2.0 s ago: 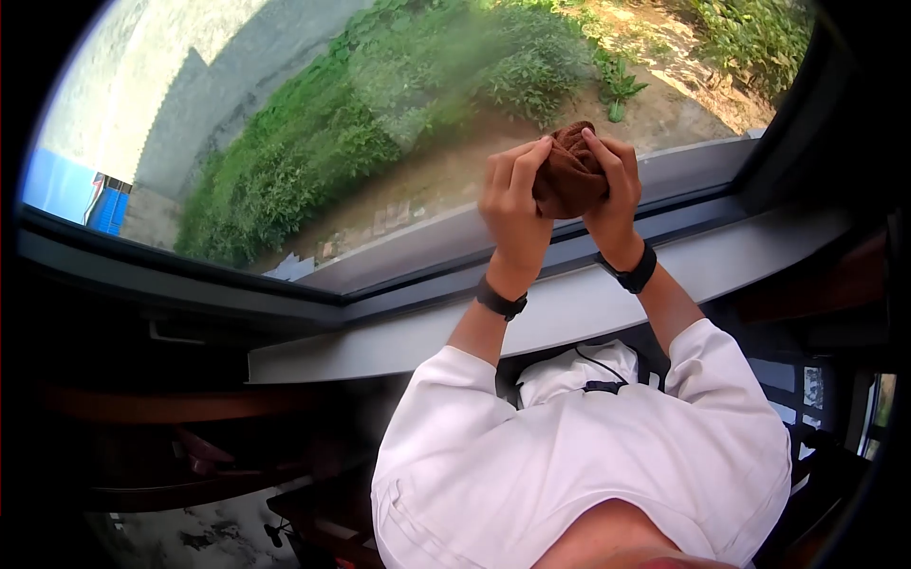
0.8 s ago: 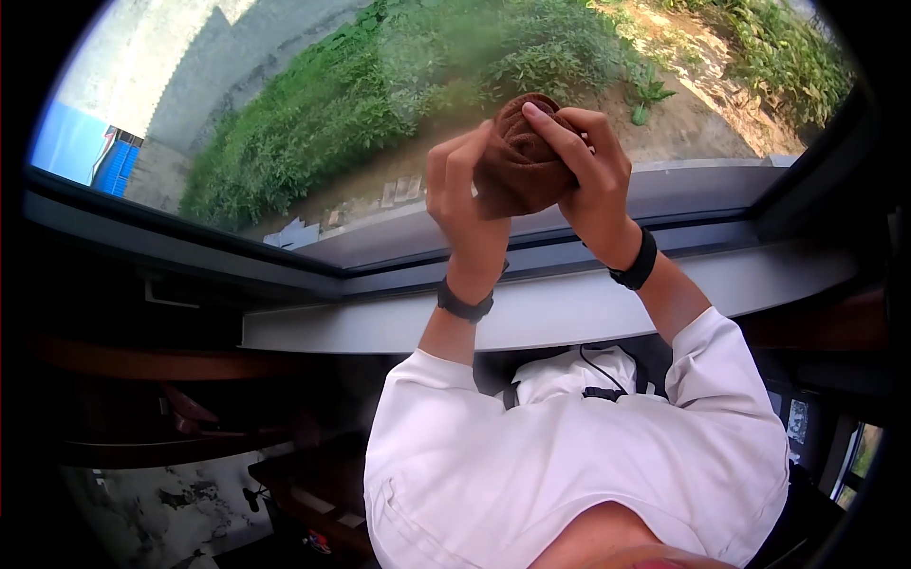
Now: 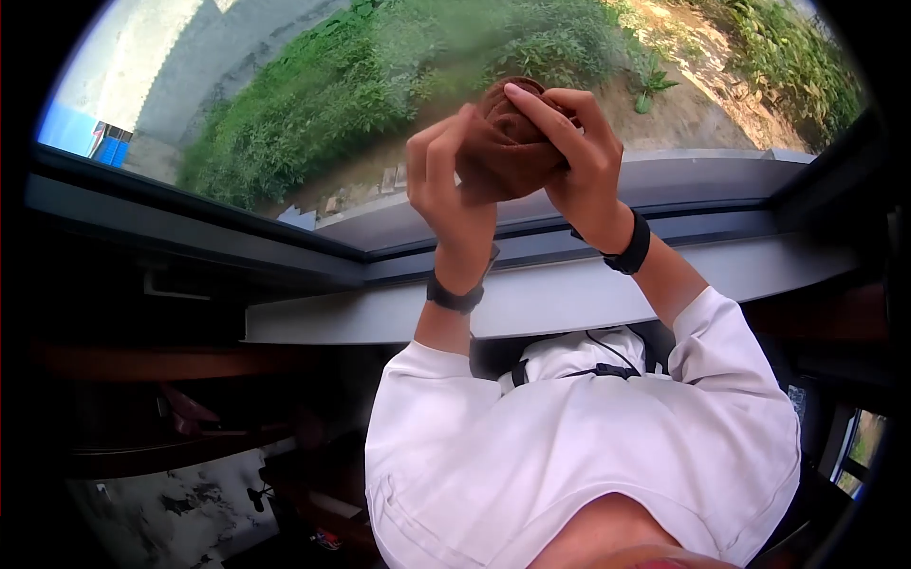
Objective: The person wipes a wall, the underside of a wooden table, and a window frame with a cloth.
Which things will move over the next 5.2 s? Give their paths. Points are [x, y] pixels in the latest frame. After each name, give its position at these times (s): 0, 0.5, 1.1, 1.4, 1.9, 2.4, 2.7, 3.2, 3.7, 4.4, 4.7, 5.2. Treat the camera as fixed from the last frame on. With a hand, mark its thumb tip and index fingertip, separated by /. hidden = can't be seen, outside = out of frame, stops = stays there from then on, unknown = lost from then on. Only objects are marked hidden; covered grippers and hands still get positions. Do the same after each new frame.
brown cloth: [510, 141] [509, 216] [569, 240] [565, 234] [546, 237] [716, 214] [752, 218] [805, 154] [780, 181] [812, 165] [773, 180] [796, 122]
left hand: [485, 142]/[473, 111] [484, 219]/[487, 196] [549, 238]/[552, 224] [547, 237]/[550, 222] [533, 241]/[535, 227] [707, 213]/[708, 201] [744, 217]/[746, 207] [795, 153]/[802, 140] [769, 179]/[778, 163] [802, 157]/[813, 144] [761, 176]/[768, 162] [783, 117]/[790, 103]
right hand: [530, 140]/[517, 95] [525, 214]/[507, 189] [585, 241]/[571, 217] [580, 237]/[568, 214] [557, 244]/[553, 221] [724, 219]/[721, 198] [757, 223]/[757, 205] [796, 158]/[820, 140] [773, 177]/[788, 161] [802, 158]/[821, 144] [768, 177]/[781, 159] [793, 126]/[811, 106]

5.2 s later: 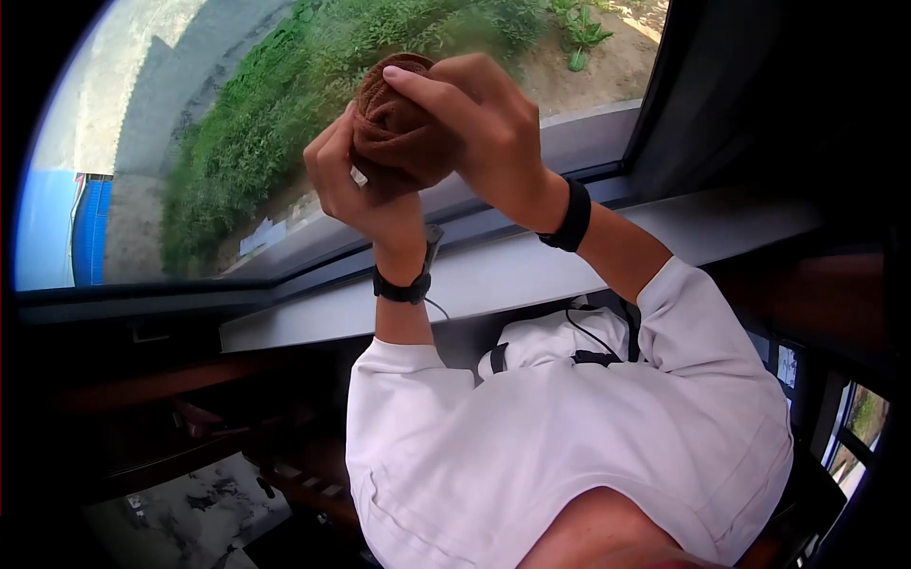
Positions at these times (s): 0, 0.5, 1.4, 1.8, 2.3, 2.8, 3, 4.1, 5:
brown cloth: [403, 127] [507, 263] [506, 295] [536, 251] [511, 292] [586, 249] [623, 276] [667, 235] [874, 188]
left hand: [395, 127]/[363, 115] [493, 271]/[490, 257] [487, 298]/[488, 291] [515, 255]/[516, 248] [491, 292]/[494, 286] [566, 251]/[566, 243] [601, 276]/[604, 269] [642, 220]/[655, 211] unknown
right hand: [424, 125]/[399, 86] [529, 262]/[504, 240] [524, 296]/[506, 272] [552, 255]/[536, 231] [531, 294]/[513, 267] [599, 255]/[587, 227] [634, 282]/[627, 256] [668, 214]/[691, 195] unknown

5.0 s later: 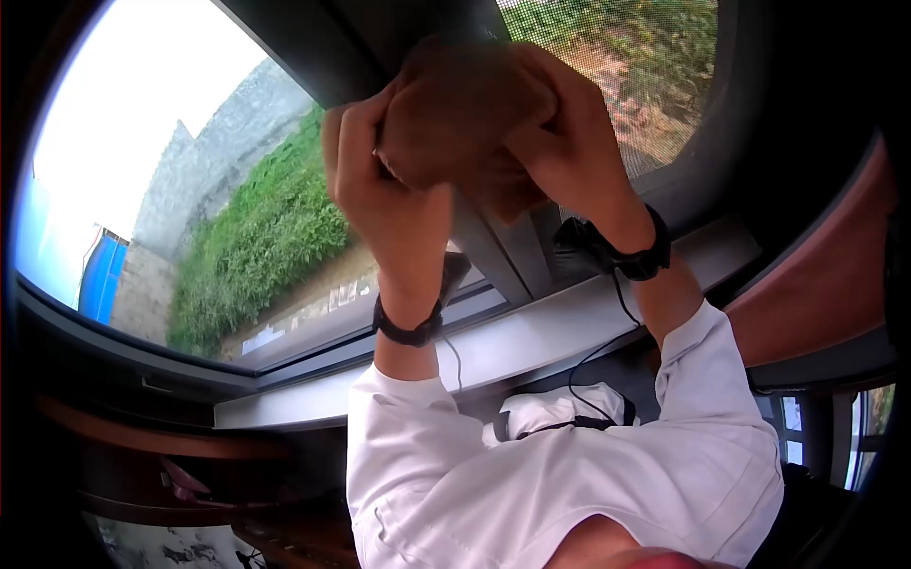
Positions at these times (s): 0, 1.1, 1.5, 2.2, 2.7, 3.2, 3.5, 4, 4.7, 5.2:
brown cloth: [463, 121] [530, 260] [539, 349] [586, 338] [565, 314] [640, 312] [654, 277] [703, 292] [806, 185] [818, 161]
left hand: [438, 129]/[400, 99] [511, 250]/[498, 236] [519, 353]/[525, 333] [568, 340]/[574, 318] [564, 318]/[555, 305] [635, 316]/[631, 299] [651, 282]/[645, 270] [695, 291]/[697, 273] [796, 179]/[807, 158] [803, 151]/[815, 134]
right hand: [487, 133]/[481, 58] [529, 255]/[534, 212] [552, 349]/[540, 320] [591, 342]/[584, 316] [579, 313]/[572, 302] [651, 313]/[642, 292] [663, 282]/[658, 263] [713, 294]/[704, 271] [795, 191]/[816, 173] [817, 172]/[827, 146]

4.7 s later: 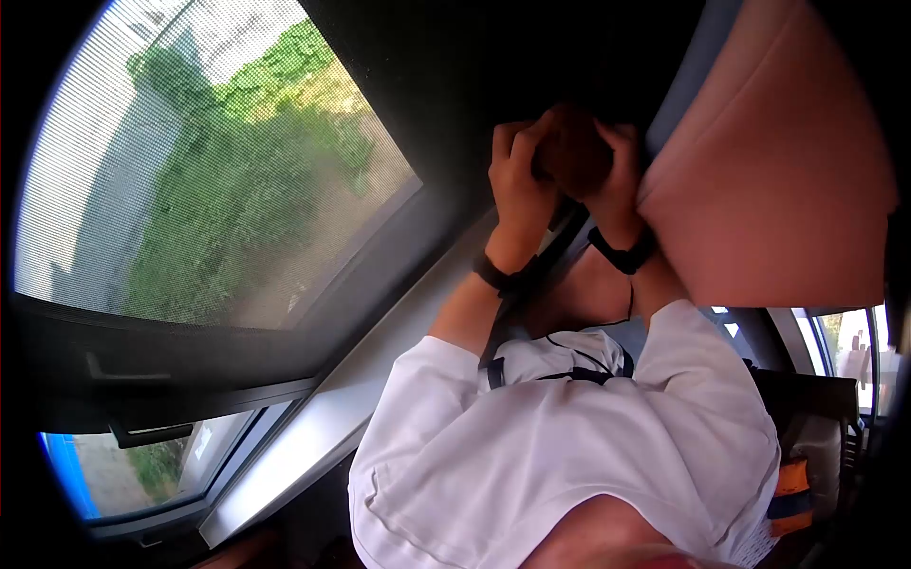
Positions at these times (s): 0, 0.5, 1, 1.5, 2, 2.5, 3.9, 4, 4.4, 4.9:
brown cloth: [574, 151] [574, 110] [563, 176] [549, 282] [648, 360] [784, 284] [793, 277] [789, 273] [823, 266] [802, 273]
left hand: [548, 151]/[552, 112] [532, 109]/[542, 69] [532, 177]/[541, 149] [525, 293]/[522, 281] [644, 367]/[630, 347] [769, 289]/[790, 262] [780, 274]/[803, 263] [776, 266]/[799, 253] [810, 258]/[835, 247] [793, 261]/[806, 252]
right hand: [565, 160]/[593, 120] [588, 122]/[586, 73] [579, 179]/[571, 143] [557, 276]/[546, 264] [663, 369]/[657, 345] [782, 287]/[798, 266] [787, 271]/[806, 272] [788, 269]/[803, 265] [815, 258]/[835, 259] [804, 272]/[817, 262]

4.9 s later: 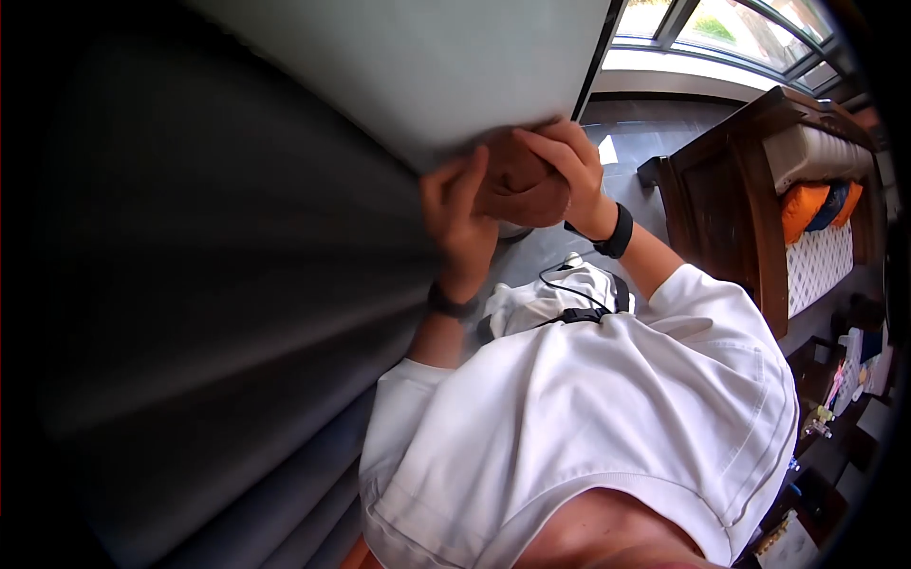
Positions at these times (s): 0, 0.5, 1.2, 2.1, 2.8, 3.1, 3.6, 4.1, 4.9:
brown cloth: [518, 178] [527, 186] [528, 160] [434, 198] [376, 233] [431, 216] [360, 189] [429, 219] [457, 179]
left hand: [488, 178]/[484, 147] [502, 194]/[506, 165] [504, 169]/[500, 137] [422, 203]/[400, 182] [380, 226]/[331, 235] [423, 230]/[396, 212] [358, 202]/[306, 184] [417, 240]/[390, 212] [449, 199]/[428, 167]
right hand: [526, 164]/[522, 129] [529, 175]/[527, 153] [524, 150]/[528, 123] [415, 191]/[412, 161] [364, 233]/[341, 201] [404, 235]/[397, 222] [328, 226]/[312, 209] [405, 246]/[398, 236] [431, 187]/[429, 180]

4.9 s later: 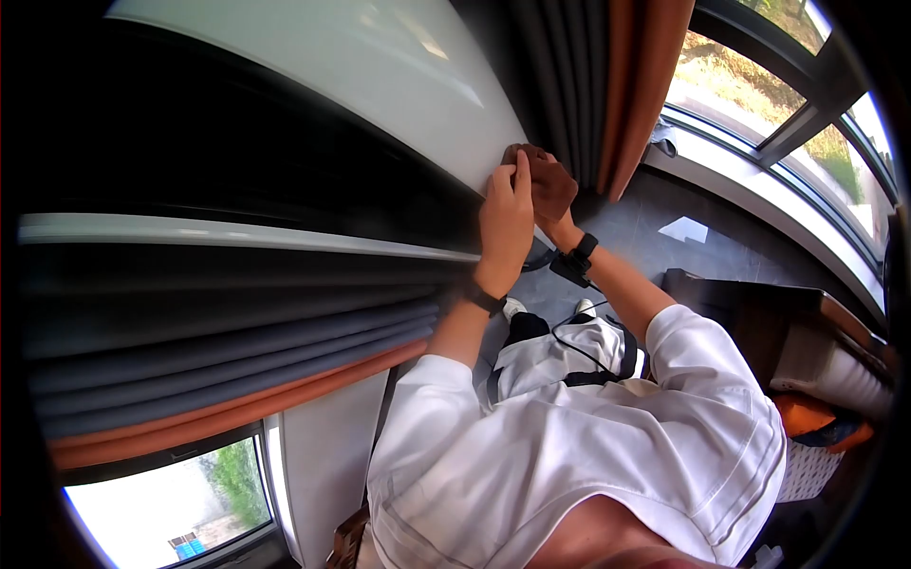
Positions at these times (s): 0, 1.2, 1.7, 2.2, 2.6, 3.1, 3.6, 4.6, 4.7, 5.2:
brown cloth: [542, 179] [502, 66] [499, 141] [531, 13] [497, 56] [309, 146] [455, 208] [722, 69] [730, 52] [727, 24]
left hand: [523, 192]/[524, 152] [474, 95]/[458, 14] [475, 164]/[461, 97] [488, 42]/outside [462, 91]/[440, 8] [332, 136]/[212, 123] [463, 217]/[423, 186] [717, 77]/[714, 49] [725, 57]/[723, 33] [725, 26]/[719, 17]
right hand: [514, 171]/[517, 163] [440, 78]/[450, 59] [447, 141]/[457, 129] [469, 22]/outside [447, 67]/[448, 42] [298, 125]/[253, 60] [431, 195]/[427, 152] [725, 71]/[734, 50] [730, 60]/[739, 40] [730, 27]/[738, 26]

